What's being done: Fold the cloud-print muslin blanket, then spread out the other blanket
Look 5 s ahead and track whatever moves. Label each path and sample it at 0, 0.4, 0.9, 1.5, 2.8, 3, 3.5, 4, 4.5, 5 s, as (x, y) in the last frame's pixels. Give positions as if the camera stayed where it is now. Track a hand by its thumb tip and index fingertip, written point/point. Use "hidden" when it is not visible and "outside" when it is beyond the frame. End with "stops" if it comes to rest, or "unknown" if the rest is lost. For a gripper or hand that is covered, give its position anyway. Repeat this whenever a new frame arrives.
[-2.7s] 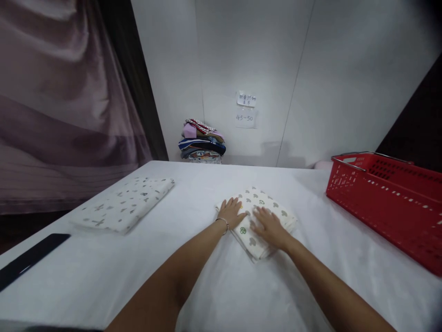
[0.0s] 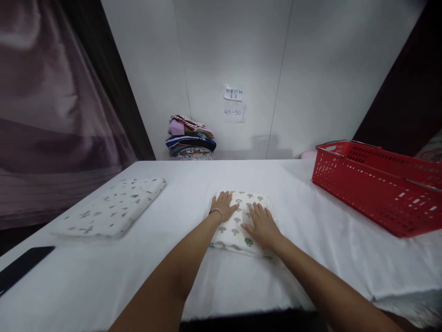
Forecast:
folded white cloud-print muslin blanket: (241, 219) (242, 221) (241, 219) (231, 214) stops
right hand: (243, 224)/(250, 208) (247, 209)/(256, 199) (263, 224)/(270, 212) (258, 228)/(264, 215) (262, 229)/(268, 214) (265, 231)/(268, 217) (262, 239)/(262, 228) (258, 237)/(259, 228) (260, 242)/(260, 231) (259, 231)/(258, 232)

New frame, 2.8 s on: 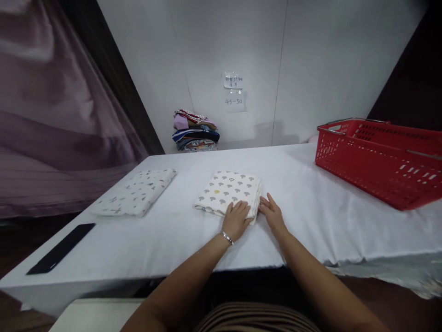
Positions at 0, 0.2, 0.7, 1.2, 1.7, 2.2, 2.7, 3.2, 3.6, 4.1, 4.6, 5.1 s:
left hand: (251, 219)/(252, 208) (251, 220)/(252, 208) (245, 219)/(253, 210) (255, 208)/(250, 210) (254, 209)/(252, 209) (254, 212)/(251, 213) (251, 208)/(251, 214) (249, 207)/(250, 209) (248, 204)/(251, 202) (249, 205)/(253, 201) (256, 197)/(252, 199) (254, 197)/(253, 200)
right hand: (260, 204)/(267, 193) (263, 205)/(267, 195) (260, 212)/(261, 205) (257, 211)/(258, 204) (258, 215)/(258, 206) (257, 206)/(257, 207) (255, 205)/(256, 208) (254, 201)/(257, 207) (254, 201)/(258, 207) (257, 198)/(258, 202) stops

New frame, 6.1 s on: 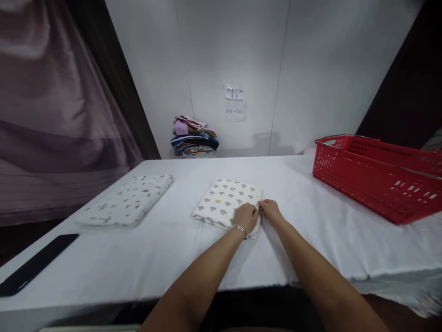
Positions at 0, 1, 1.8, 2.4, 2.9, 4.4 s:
left hand: (257, 211)/(256, 214) (233, 216)/(233, 211) (201, 214)/(206, 204) (198, 215)/(207, 203) (203, 213)/(211, 201) (226, 177)/(221, 183)
right hand: (258, 203)/(261, 207) (246, 212)/(245, 203) (239, 233)/(232, 219) stops

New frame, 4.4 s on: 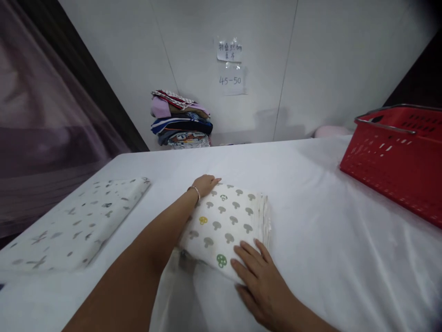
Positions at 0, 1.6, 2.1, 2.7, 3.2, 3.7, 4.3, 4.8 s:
folded white cloud-print muslin blanket: (225, 223) (231, 228) (233, 239) (227, 240) (228, 239) (232, 230) (236, 227) (233, 232)
left hand: (221, 179)/(215, 187) (201, 229)/(194, 229) (203, 282)/(196, 246) (188, 277)/(195, 248) (216, 252)/(210, 229) (221, 230)/(213, 213) (219, 217)/(211, 201) (198, 234)/(193, 233)
right hand: (246, 287)/(231, 265) (276, 228)/(282, 209) (265, 279)/(253, 258) (260, 286)/(245, 265) (230, 253)/(230, 223) (243, 212)/(252, 196) (245, 212)/(250, 196) unknown

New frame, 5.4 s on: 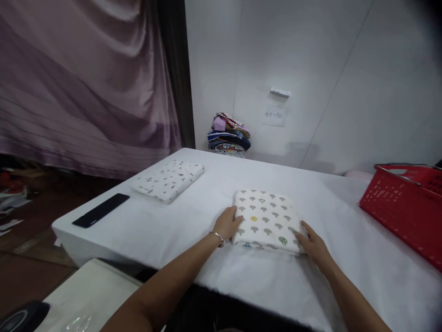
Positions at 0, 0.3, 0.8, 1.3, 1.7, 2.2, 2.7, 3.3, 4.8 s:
left hand: (240, 215)/(237, 208) (243, 219)/(238, 210) (249, 203)/(247, 195) (252, 204)/(251, 194) (255, 204)/(250, 195) (265, 224)/(260, 212) unknown
right hand: (297, 232)/(301, 222) (298, 226)/(300, 214) (286, 233)/(283, 218) (259, 253)/(258, 228) (256, 255)/(255, 230) (295, 230)/(296, 218) (304, 218)/(301, 214) stops

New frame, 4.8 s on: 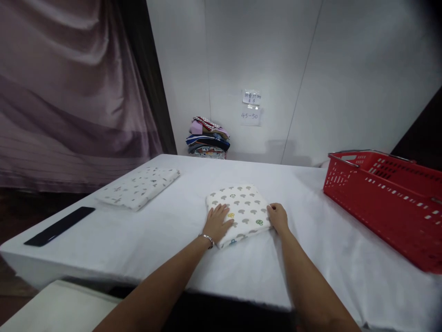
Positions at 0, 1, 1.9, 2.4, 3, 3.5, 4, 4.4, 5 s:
folded white cloud-print muslin blanket: (238, 210) (237, 210) (236, 209) (237, 210) (232, 210) (237, 210) (239, 220) stops
left hand: (232, 220)/(231, 209) (228, 221)/(230, 212) (228, 222)/(230, 213) (221, 217)/(215, 207) (230, 230)/(231, 218) (215, 197)/(213, 192) (207, 224)/(205, 223) (227, 217)/(226, 206) (217, 200)/(218, 204)
right hand: (270, 206)/(269, 207) (269, 219)/(279, 214) (270, 216)/(276, 213) (269, 213)/(275, 209) (253, 224)/(254, 213) (229, 248)/(220, 230) (271, 254)/(255, 241) (231, 235)/(238, 220) (232, 237)/(239, 222)

